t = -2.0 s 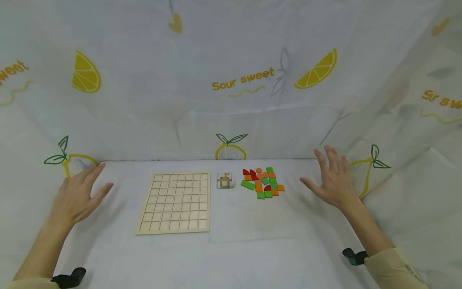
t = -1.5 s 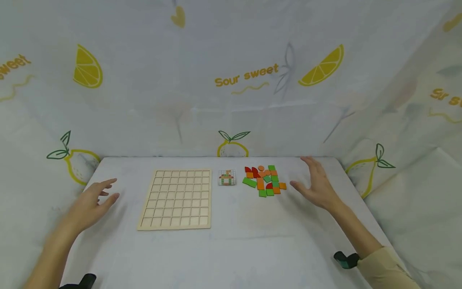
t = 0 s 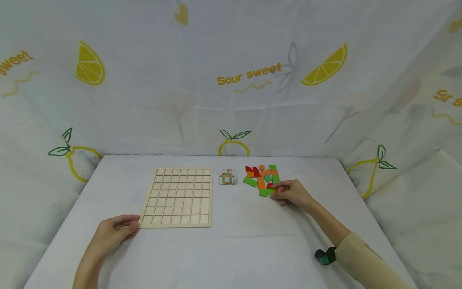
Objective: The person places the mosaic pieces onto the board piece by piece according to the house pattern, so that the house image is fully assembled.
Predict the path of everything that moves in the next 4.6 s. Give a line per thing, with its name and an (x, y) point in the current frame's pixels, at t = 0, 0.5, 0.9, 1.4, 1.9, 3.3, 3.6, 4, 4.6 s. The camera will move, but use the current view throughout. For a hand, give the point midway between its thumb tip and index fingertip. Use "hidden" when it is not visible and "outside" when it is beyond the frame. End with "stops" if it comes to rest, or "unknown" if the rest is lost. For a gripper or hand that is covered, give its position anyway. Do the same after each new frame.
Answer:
green square tile: (270, 192) (270, 191) (270, 192) (271, 192) (270, 192) (232, 188) (209, 189) (184, 190) (160, 199)
left hand: (143, 223) (142, 224) (144, 220) (144, 217) (146, 212) stops
right hand: (277, 193) (276, 193) (277, 194) (278, 195) (278, 195) (239, 191) (215, 193) (189, 193) (166, 202)

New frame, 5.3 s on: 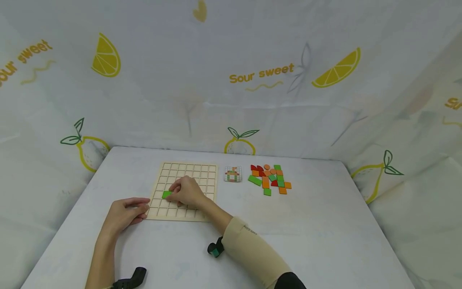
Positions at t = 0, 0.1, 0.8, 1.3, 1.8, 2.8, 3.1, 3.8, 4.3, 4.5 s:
green square tile: (253, 179) (253, 179) (253, 179) (253, 179) (253, 179) (251, 178) (252, 179) (252, 179) (251, 176) (245, 173)
right hand: (172, 196) (172, 196) (179, 189) (225, 168) (258, 175) (258, 180) (257, 181) (258, 182) (257, 179) (251, 177)

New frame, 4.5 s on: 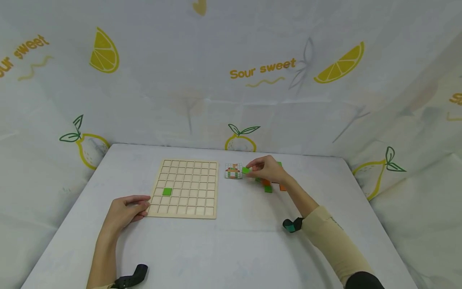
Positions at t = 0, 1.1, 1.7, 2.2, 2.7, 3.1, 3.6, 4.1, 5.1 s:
green square tile: (246, 170) (183, 189) (165, 201) stops
right hand: (252, 174) (189, 192) (170, 204) (169, 203) (172, 201) (186, 188) (227, 166) (256, 168) (265, 180)

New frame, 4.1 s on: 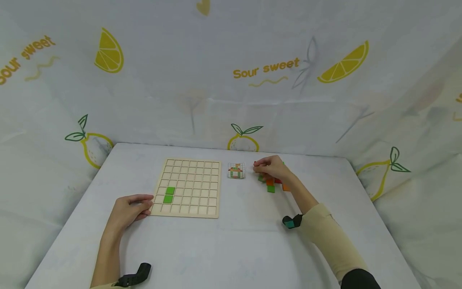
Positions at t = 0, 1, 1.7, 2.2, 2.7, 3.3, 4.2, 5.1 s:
green square tile: (261, 178) (262, 179) (261, 178) (259, 176) (235, 175) (199, 186) (166, 208) (166, 208)
right hand: (259, 168) (268, 179) (269, 181) (266, 178) (242, 179) (204, 190) (171, 211) (176, 204)

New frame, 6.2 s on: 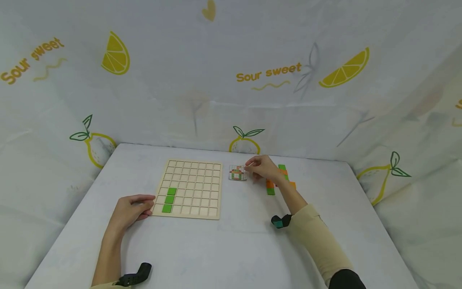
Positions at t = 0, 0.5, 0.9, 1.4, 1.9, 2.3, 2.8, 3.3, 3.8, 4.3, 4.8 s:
orange square tile: (259, 172) (259, 172) (259, 172) (259, 173) (258, 173) (247, 170) (219, 178) (191, 192) (178, 209) stops
right hand: (250, 168) (266, 173) (266, 174) (266, 175) (264, 175) (253, 173) (224, 182) (198, 195) (184, 211) stops

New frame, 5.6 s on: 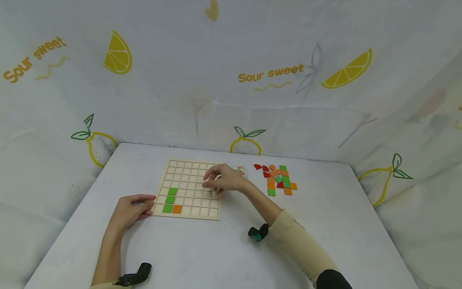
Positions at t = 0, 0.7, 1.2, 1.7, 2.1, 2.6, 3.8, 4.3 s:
orange square tile: (271, 185) (271, 185) (271, 185) (270, 186) (270, 185) (270, 184) (209, 190) (185, 209)
right hand: (209, 185) (266, 177) (280, 186) (279, 188) (278, 188) (278, 186) (216, 194) (194, 211)

